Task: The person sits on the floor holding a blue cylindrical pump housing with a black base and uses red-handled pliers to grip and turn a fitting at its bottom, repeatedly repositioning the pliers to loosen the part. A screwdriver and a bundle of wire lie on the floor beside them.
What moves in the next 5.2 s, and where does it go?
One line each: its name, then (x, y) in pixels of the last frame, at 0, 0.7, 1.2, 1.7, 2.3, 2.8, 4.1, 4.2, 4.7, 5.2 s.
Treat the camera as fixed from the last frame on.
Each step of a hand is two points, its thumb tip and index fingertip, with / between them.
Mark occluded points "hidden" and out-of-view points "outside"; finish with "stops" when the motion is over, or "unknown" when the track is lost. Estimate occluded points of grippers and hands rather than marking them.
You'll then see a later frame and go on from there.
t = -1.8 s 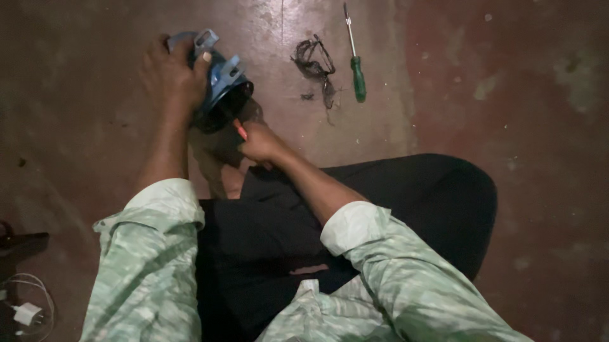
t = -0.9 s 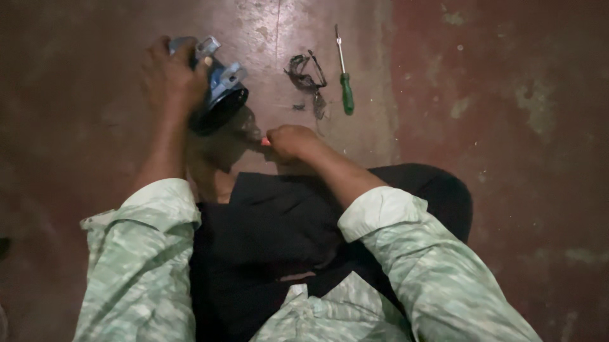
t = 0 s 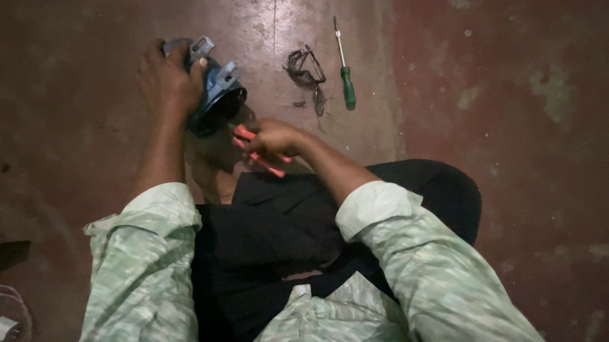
blue cylindrical pump housing: (208, 86) (208, 88) (216, 85) (240, 91) (238, 94) (234, 94) (233, 95) (233, 94) stops
red-handled pliers: (251, 145) (224, 135) (244, 134) (284, 130) (296, 125) (268, 138) (271, 141) (268, 136) (275, 140) (272, 141)
left hand: (203, 64)/(185, 46) (203, 64)/(185, 46) (214, 62)/(196, 45) (255, 68)/(242, 56) (254, 74)/(242, 63) (250, 76)/(238, 65) (245, 74)/(233, 63) (245, 76)/(234, 66) (253, 71)/(241, 60) (255, 72)/(241, 61)
right hand: (251, 151)/(248, 146) (231, 150)/(230, 134) (247, 131)/(234, 131) (297, 151)/(298, 144) (272, 143)/(275, 129) (260, 140)/(263, 147) (269, 151)/(263, 142) (271, 153)/(274, 145) (262, 143)/(261, 154) (264, 143)/(260, 134)

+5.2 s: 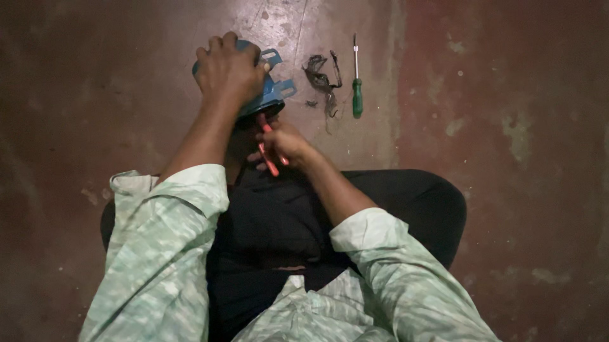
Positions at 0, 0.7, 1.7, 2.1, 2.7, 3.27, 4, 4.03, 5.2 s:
red-handled pliers: (267, 138) (269, 132) (266, 123) (264, 131) (263, 127) (267, 122) (267, 135) stops
right hand: (261, 138)/(256, 130) (262, 146)/(258, 118) (271, 139)/(274, 132) (271, 156)/(272, 126) (270, 139)/(274, 130) (271, 140)/(273, 122) (267, 139)/(267, 139) (265, 138)/(265, 139) (259, 138)/(261, 137)

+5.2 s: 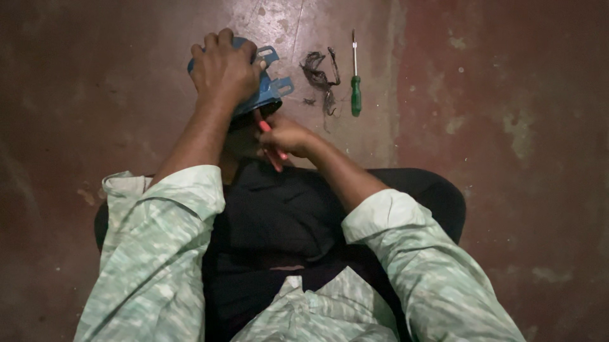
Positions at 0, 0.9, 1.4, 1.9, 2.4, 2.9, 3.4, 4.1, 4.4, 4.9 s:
right hand: (257, 136)/(259, 136) (266, 144)/(266, 136) (266, 150)/(263, 132) (266, 127)/(273, 126) (275, 145)/(271, 126) (272, 151)/(266, 133) (273, 147)/(268, 144) (267, 136)/(265, 135) stops

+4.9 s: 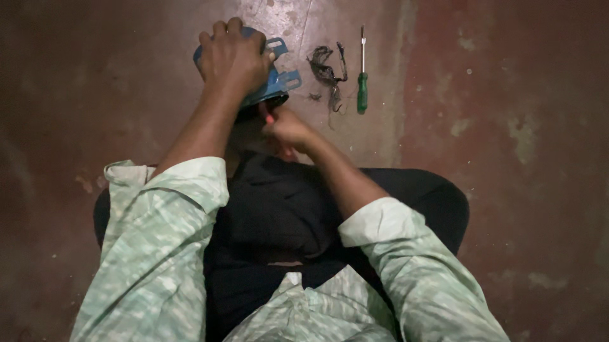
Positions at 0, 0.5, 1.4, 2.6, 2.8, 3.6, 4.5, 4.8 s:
blue cylindrical pump housing: (248, 71) (248, 71) (247, 71) (246, 75) (247, 75) (248, 74) (260, 69) (260, 69)
left hand: (272, 57)/(260, 41) (271, 56)/(260, 41) (271, 56)/(258, 36) (263, 69)/(253, 39) (264, 70)/(254, 40) (264, 69)/(253, 39) (279, 66)/(266, 43) (277, 64)/(265, 41)
right hand: (266, 130)/(268, 125) (269, 135)/(274, 127) (269, 133)/(276, 121) (268, 145)/(272, 137) (269, 143)/(266, 127) (261, 139)/(268, 137) (278, 123)/(275, 122) (280, 135)/(281, 126)

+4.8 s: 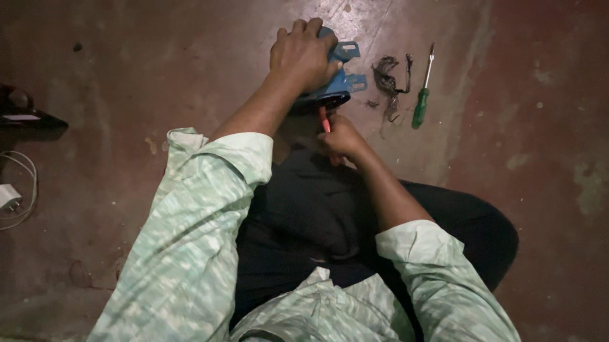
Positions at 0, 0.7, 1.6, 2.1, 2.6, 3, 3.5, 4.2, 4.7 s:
red-handled pliers: (325, 124) (329, 125) (325, 127) (320, 129) (317, 126) (314, 128) (312, 129) (292, 117) (277, 108)
left hand: (337, 68)/(331, 44) (339, 67)/(332, 44) (336, 69)/(330, 49) (332, 69)/(325, 44) (331, 69)/(326, 44) (332, 68)/(326, 43) (331, 69)/(325, 42) (341, 120)/(346, 77) (321, 104)/(324, 45)
right hand: (324, 137)/(326, 129) (326, 127)/(325, 125) (323, 137)/(322, 131) (317, 135)/(317, 128) (316, 142)/(319, 134) (314, 147)/(321, 135) (311, 149)/(319, 134) (277, 143)/(275, 110) (277, 140)/(272, 107)

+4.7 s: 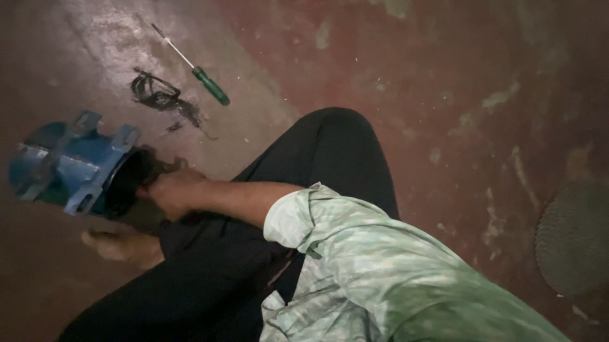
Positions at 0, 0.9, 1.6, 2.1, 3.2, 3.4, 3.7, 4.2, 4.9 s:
blue cylindrical pump housing: (81, 166) (121, 140) (116, 146) (114, 147) (93, 138) (88, 137) (87, 135) (86, 138) (93, 136)
red-handled pliers: (141, 191) (187, 153) (183, 164) (188, 163) (219, 142) (220, 139) stops
left hand: (130, 186)/(64, 146) (167, 146)/(99, 106) (160, 159)/(91, 122) (156, 161)/(89, 124) (72, 149)/(27, 115) (67, 148)/(20, 116) (64, 151)/(17, 122) (65, 151)/(17, 126) (86, 144)/(22, 116)
right hand: (172, 210)/(137, 193) (205, 167)/(190, 150) (199, 179)/(177, 160) (196, 175)/(184, 162) (239, 140)/(234, 136) (246, 144)/(238, 134) (248, 141)/(233, 131) (237, 144)/(228, 134) (245, 136)/(235, 131)

